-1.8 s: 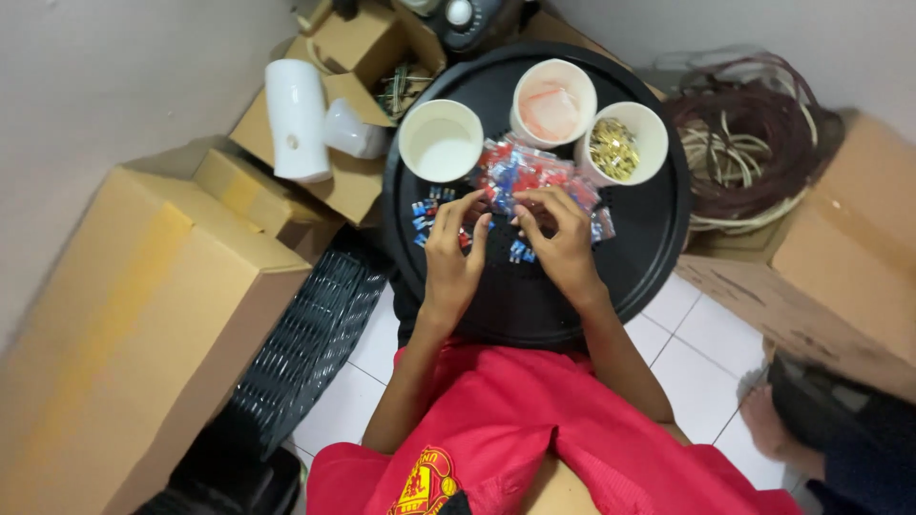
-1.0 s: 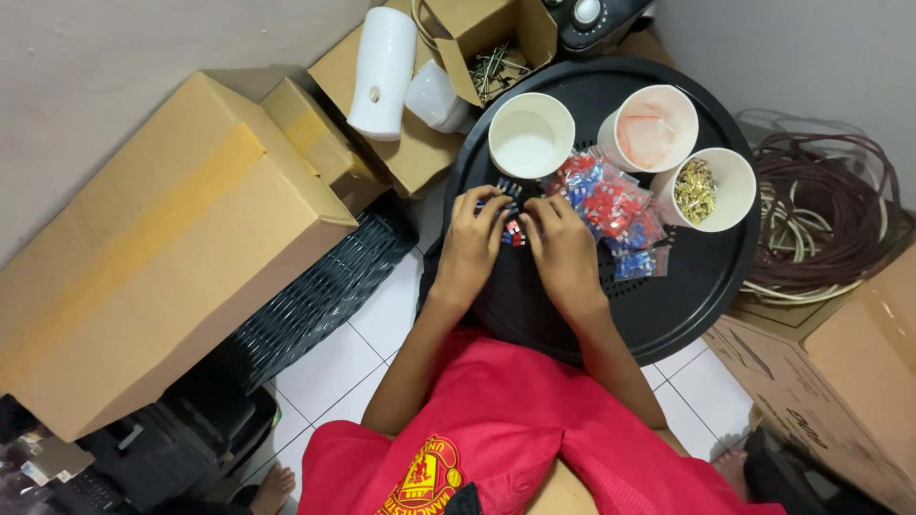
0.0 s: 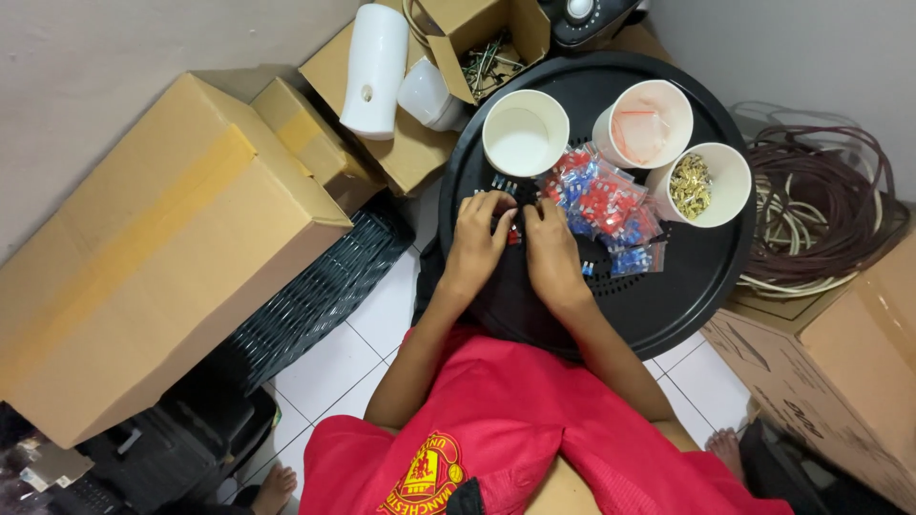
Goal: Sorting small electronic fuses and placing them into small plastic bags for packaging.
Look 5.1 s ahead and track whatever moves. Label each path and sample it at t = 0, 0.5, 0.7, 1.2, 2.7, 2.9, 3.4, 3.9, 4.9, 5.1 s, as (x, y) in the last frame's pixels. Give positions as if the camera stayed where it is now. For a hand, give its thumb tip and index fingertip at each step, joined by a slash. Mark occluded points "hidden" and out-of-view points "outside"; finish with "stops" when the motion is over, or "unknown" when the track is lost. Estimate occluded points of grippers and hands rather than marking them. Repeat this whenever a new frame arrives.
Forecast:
bunch of blue blade fuses: hidden (516, 216) (514, 213) (521, 203) (612, 273) (604, 275) (601, 276) hidden hidden hidden
left hand: (513, 212)/(513, 204) (510, 210)/(510, 201) (503, 204)/(512, 190) (510, 206)/(517, 192) (600, 278)/(603, 272) (601, 285)/(604, 270) (603, 254)/(602, 233) (520, 219)/(516, 196) (458, 241)/(468, 226) (471, 240)/(472, 225)
right hand: (532, 230)/(526, 213) (523, 223)/(523, 212) (524, 216)/(524, 212) (532, 198)/(522, 193) (606, 271)/(606, 261) (610, 269)/(606, 260) (638, 239)/(624, 229) (554, 207)/(543, 193) (483, 230)/(487, 214) (486, 226)/(488, 206)

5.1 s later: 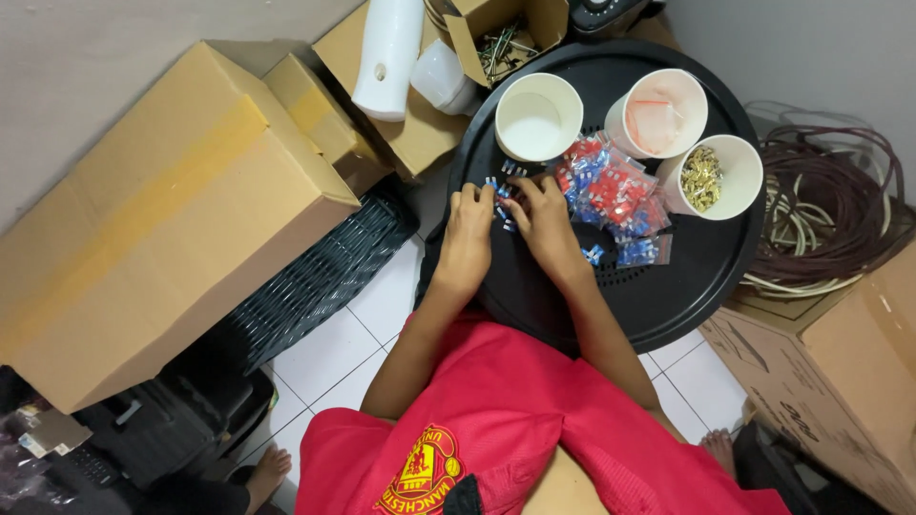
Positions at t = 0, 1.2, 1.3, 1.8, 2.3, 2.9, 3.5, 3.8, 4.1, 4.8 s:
bunch of blue blade fuses: (504, 195) (536, 189) (536, 192) (589, 206) (625, 245) (599, 260) (591, 261) stops
left hand: (488, 220)/(492, 204) (522, 188)/(530, 180) (523, 190)/(534, 180) (582, 209)/(589, 202) (620, 243)/(628, 237) (595, 265)/(604, 258) (582, 276)/(600, 255) (580, 274)/(597, 254) stops
right hand: (505, 207)/(507, 186) (542, 190)/(534, 185) (545, 193)/(537, 184) (597, 209)/(589, 194) (634, 244)/(627, 231) (610, 263)/(604, 253) (600, 272)/(600, 252) stops

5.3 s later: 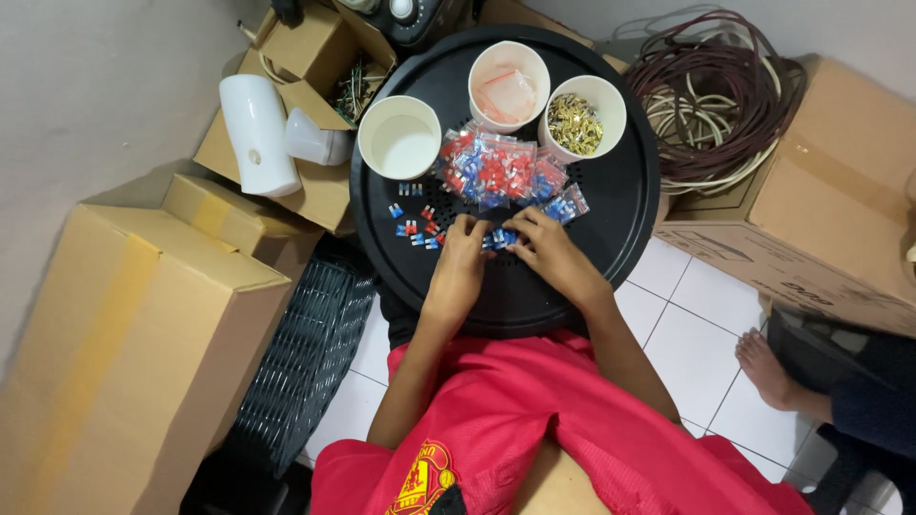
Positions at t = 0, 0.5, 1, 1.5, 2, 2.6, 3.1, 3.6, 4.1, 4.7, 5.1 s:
small clear zip bag: hidden hidden hidden hidden (514, 44) (520, 42) (526, 55) (531, 122) (526, 199) (535, 210) (529, 215)
left hand: (495, 255)/(492, 231) (525, 198)/(523, 171) (530, 73)/(527, 29) (508, 80)/(508, 33) (507, 81)/(511, 45) (516, 70)/(512, 47) (522, 59)/(530, 19) (532, 134)/(532, 107) (526, 199)/(516, 193) (543, 228)/(541, 196) (543, 229)/(534, 200)
right hand: (513, 248)/(503, 227) (523, 183)/(517, 169) (535, 54)/(531, 30) (523, 85)/(518, 50) (522, 107)/(518, 75) (524, 81)/(521, 58) (529, 79)/(537, 62) (532, 143)/(534, 116) (539, 220)/(543, 202) (548, 254)/(525, 214) (528, 229)/(536, 221)

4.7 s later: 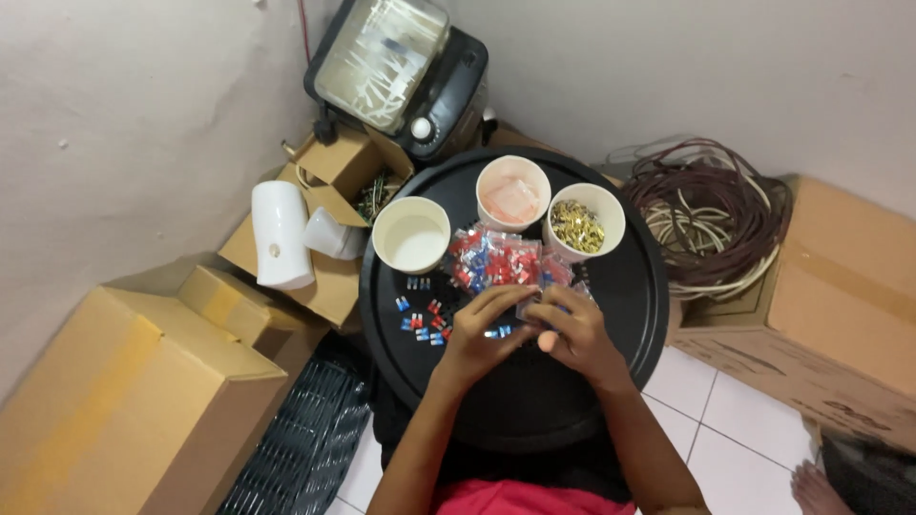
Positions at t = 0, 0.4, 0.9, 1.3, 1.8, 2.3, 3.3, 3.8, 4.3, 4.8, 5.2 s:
small clear zip bag: (530, 306) (525, 313) (526, 318) (529, 317) (520, 313) (521, 316) (511, 306) stops
blue blade fuse: hidden hidden hidden (560, 285) (534, 298) hidden hidden hidden hidden hidden hidden
left hand: (538, 324)/(534, 292) (540, 326)/(528, 297) (537, 326)/(528, 298) (536, 327)/(531, 299) (534, 321)/(526, 295) (535, 325)/(522, 298) (526, 317)/(512, 286) (522, 313)/(510, 282) stops
right hand: (543, 350)/(520, 310) (527, 328)/(534, 320) (523, 331)/(538, 337) (557, 290)/(565, 280) (527, 302)/(537, 296) (536, 284)/(525, 275) (549, 269)/(551, 266) (519, 290)/(519, 290) (526, 314)/(525, 300) (521, 285)/(526, 281) (514, 293)/(519, 285)

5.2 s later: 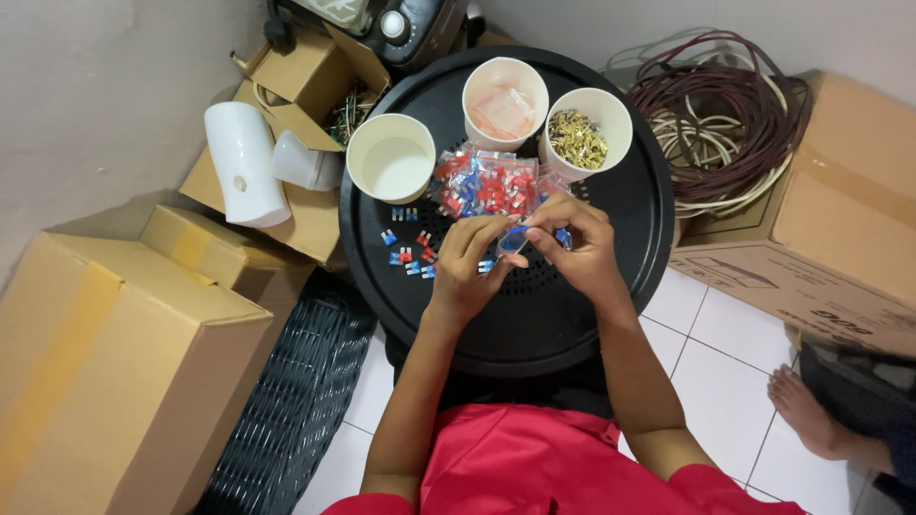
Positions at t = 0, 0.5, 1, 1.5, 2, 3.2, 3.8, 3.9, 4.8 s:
right hand: (521, 230)/(526, 220) (527, 212)/(521, 214) (510, 271)/(526, 266) (530, 214)/(533, 205) (526, 227)/(530, 220) (501, 260)/(506, 256) (505, 260)/(519, 257) (506, 261)/(519, 257) (513, 233)/(517, 223)

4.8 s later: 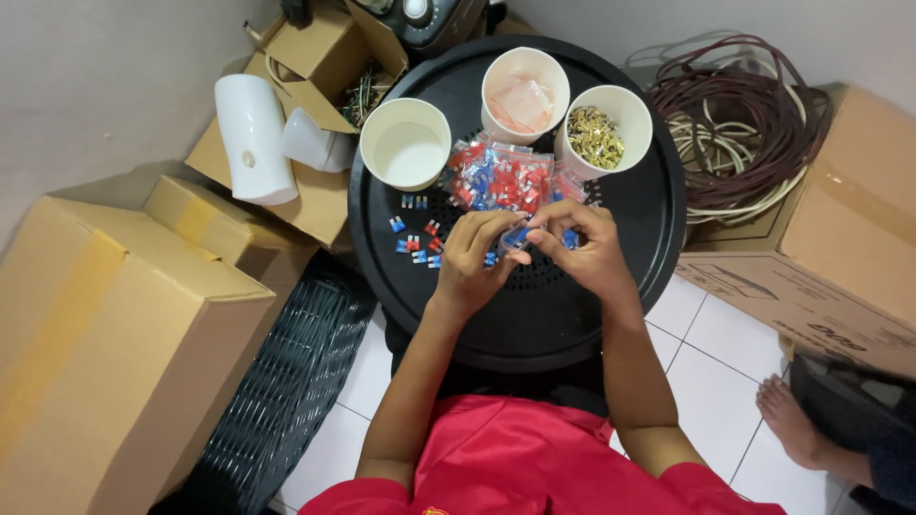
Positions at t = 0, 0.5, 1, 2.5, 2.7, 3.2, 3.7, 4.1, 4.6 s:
right hand: (527, 233)/(532, 224) (519, 271)/(531, 269) (506, 262)/(521, 272) (520, 235)/(524, 224) (545, 206)/(531, 206) (496, 266)/(503, 267) (522, 245)/(521, 238) (524, 233)/(525, 222) (520, 270)/(529, 265)

